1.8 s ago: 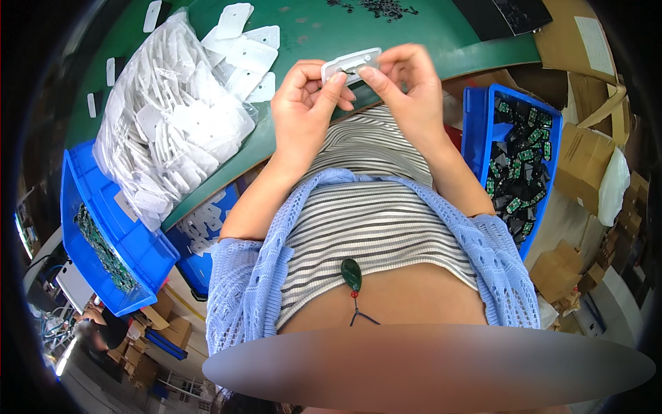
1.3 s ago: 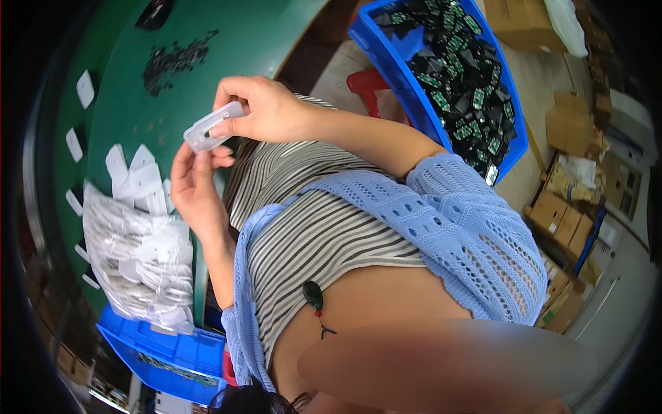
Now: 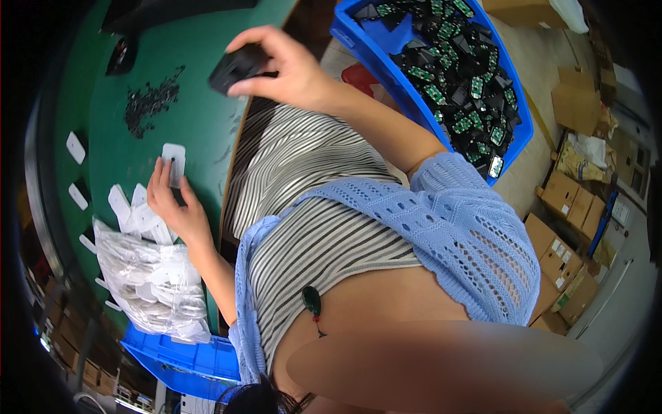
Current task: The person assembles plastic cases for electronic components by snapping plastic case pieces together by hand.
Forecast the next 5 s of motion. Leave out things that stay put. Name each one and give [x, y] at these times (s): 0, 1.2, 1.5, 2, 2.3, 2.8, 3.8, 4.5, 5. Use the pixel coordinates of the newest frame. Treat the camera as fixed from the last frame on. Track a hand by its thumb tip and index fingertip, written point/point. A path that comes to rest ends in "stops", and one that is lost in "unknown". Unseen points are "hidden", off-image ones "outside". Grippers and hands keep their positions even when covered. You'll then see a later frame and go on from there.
white plastic cover: [174, 164] hidden hidden hidden hidden hidden [167, 142] [92, 92] hidden
black case with circuit board: [239, 68] [196, 149] [194, 148] [189, 154] [185, 160] [185, 153] hidden [101, 96] hidden
left hand: [181, 175]/[163, 160] [198, 176]/[187, 153] [199, 174]/[183, 153] [187, 184]/[178, 155] [187, 184]/[166, 177] [178, 165]/[172, 153] [165, 146]/[169, 138] [85, 97]/[95, 97] [99, 160]/[101, 161]
right hand: [240, 82]/[240, 44] [215, 142]/[183, 150] [211, 140]/[179, 149] [204, 147]/[180, 143] [203, 143]/[176, 144] [191, 140]/[172, 138] [156, 131]/[144, 129] [201, 60]/[187, 57] [377, 13]/[368, 9]

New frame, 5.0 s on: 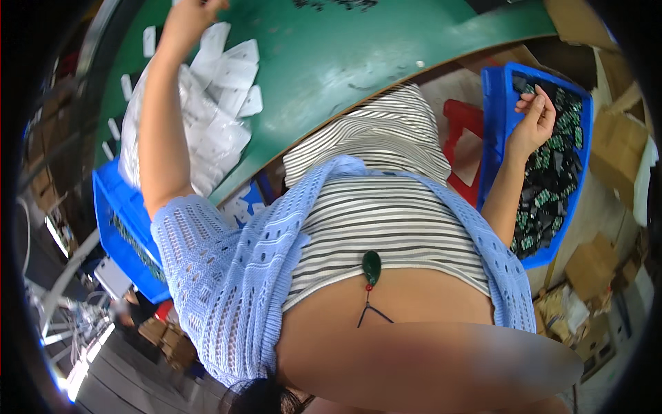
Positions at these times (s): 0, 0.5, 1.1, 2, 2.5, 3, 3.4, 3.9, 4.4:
white plastic cover: [242, 54] [239, 59] [276, 66] [320, 68] [325, 73] [332, 68] [340, 86] [352, 79] [379, 85]
small black button piece: hidden hidden hidden [334, 69] [335, 69] [330, 80] [343, 81] [357, 83] [370, 86]
left hand: outside [230, 81]/[249, 53] [275, 72]/[273, 38] [327, 77]/[328, 57] [334, 84]/[331, 66] [328, 87]/[326, 83] [330, 94]/[331, 88] [333, 83]/[336, 83] [366, 86]/[364, 85]
right hand: [538, 94]/[532, 84] [393, 13]/outside [378, 7]/[380, 3] [344, 64]/[340, 49] [344, 73]/[350, 69] [339, 80]/[348, 78] [346, 86]/[349, 71] [347, 86]/[356, 77] [379, 91]/[380, 81]

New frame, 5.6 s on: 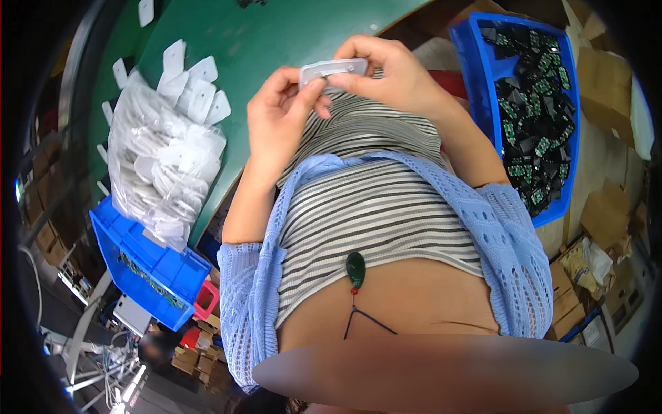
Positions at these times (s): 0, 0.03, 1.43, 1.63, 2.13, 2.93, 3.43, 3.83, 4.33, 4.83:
white plastic cover: [333, 73] [330, 72] [292, 44] [281, 52] [280, 45] [278, 33] hidden hidden hidden hidden
black case with circuit board: hidden hidden [330, 25] [297, 33] [288, 46] [291, 55] hidden hidden hidden hidden
white plastic cover: [174, 59] [174, 59] [174, 59] [174, 59] [174, 59] [174, 59] [174, 59] [174, 59] [174, 64] [163, 73]
left hand: [317, 83]/[316, 75] [314, 85]/[314, 75] [284, 59]/[278, 32] [277, 59]/[268, 31] [267, 73]/[277, 39] [264, 42]/[266, 25] outside outside [170, 62]/[161, 44] [163, 67]/[151, 63]
right hand: [332, 82]/[332, 68] [330, 81]/[331, 67] [350, 33]/[336, 3] [325, 35]/[305, 6] [311, 49]/[282, 26] [285, 28]/outside outside [345, 11]/[338, 4] outside outside

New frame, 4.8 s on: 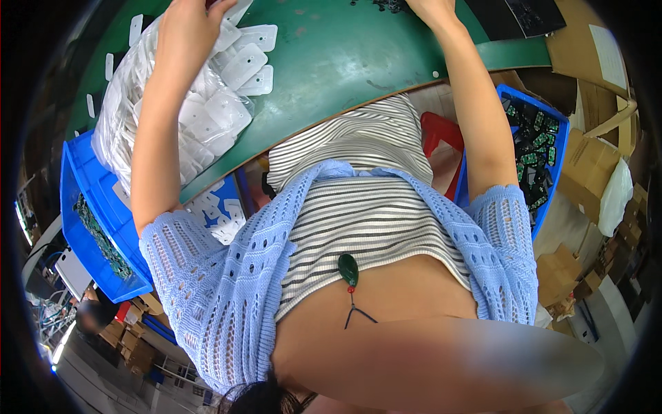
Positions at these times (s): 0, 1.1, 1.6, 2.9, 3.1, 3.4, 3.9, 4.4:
white plastic cover: [237, 10] [352, 20] [347, 34] [375, 55] [334, 36] [302, 31] [318, 26] [376, 46]
black case with circuit board: hidden hidden hidden hidden hidden hidden [499, 139] [434, 56]
small black button piece: hidden [360, 27] [354, 37] hidden hidden [289, 26] [303, 23] [377, 45]
left hand: [232, 5]/outside [354, 32]/[357, 19] [344, 43]/[334, 23] [349, 58]/[350, 50] [301, 28]/[301, 17] [278, 11]/[275, 5] [317, 39]/[301, 11] [350, 48]/[363, 23]
right hand: outside [374, 29]/[377, 17] [369, 43]/[371, 38] [367, 62]/[380, 47] [443, 70]/[449, 62] [499, 135]/[508, 144] [499, 136]/[507, 137] [451, 75]/[455, 54]

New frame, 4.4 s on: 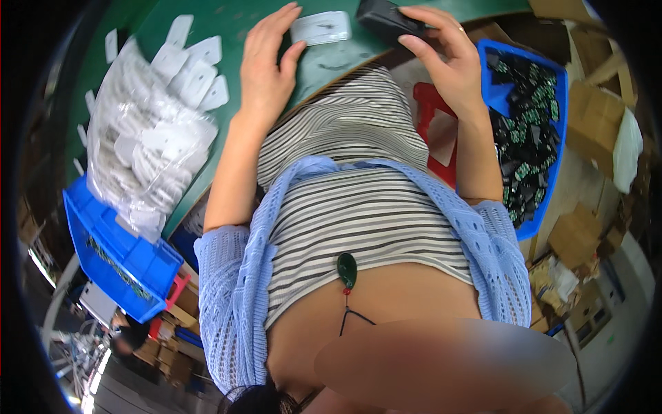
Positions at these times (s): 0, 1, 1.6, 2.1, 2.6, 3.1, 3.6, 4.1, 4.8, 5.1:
white plastic cover: [320, 28] [323, 15] hidden hidden hidden hidden hidden hidden hidden hidden
black case with circuit board: [389, 21] [315, 5] hidden hidden hidden hidden hidden hidden hidden hidden
white plastic cover: [179, 31] [179, 31] [179, 31] [179, 31] [184, 28] [178, 22] [262, 61] [278, 60] [292, 55] [295, 64]
small black button piece: hidden hidden hidden hidden hidden outside [293, 38] [301, 53] [302, 62] [304, 65]
left hand: [298, 37]/[302, 8] [308, 25]/[303, 6] outside outside [193, 33]/[180, 13] outside [272, 55]/[270, 30] [291, 65]/[282, 50] [302, 69]/[298, 65] [299, 73]/[296, 72]
right hand: [413, 38]/[412, 13] [337, 7]/outside outside outside outside outside [302, 35]/[303, 27] [307, 53]/[314, 46] [306, 59]/[317, 59] [322, 46]/[329, 29]

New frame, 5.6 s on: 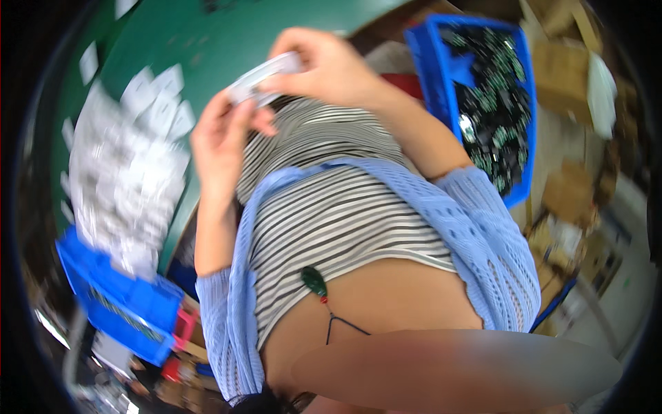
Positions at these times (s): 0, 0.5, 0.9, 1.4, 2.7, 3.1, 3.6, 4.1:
white plastic cover: [264, 79] [181, 78] [195, 64] [198, 63] [236, 52] [213, 63] [213, 63] [221, 76]
black case with circuit board: hidden hidden [441, 84] [445, 93] [301, 22] [271, 55] [276, 49] [233, 52]
small black button piece: [204, 79] [179, 76] [196, 63] [199, 59] [242, 48] hidden hidden hidden
left hand: [248, 98]/[254, 85] [169, 61]/[170, 57] [217, 62]/[182, 50] [214, 70]/[189, 53] [237, 64]/[223, 40] [266, 59]/[261, 34] [255, 73]/[235, 39] [214, 79]/[205, 47]
right hand: [263, 86]/[270, 66] [462, 60]/[467, 61] [440, 87]/[447, 77] [453, 97]/[453, 85] [311, 21]/outside [304, 30]/[268, 38] [307, 25]/[267, 30] [250, 43]/[229, 33]

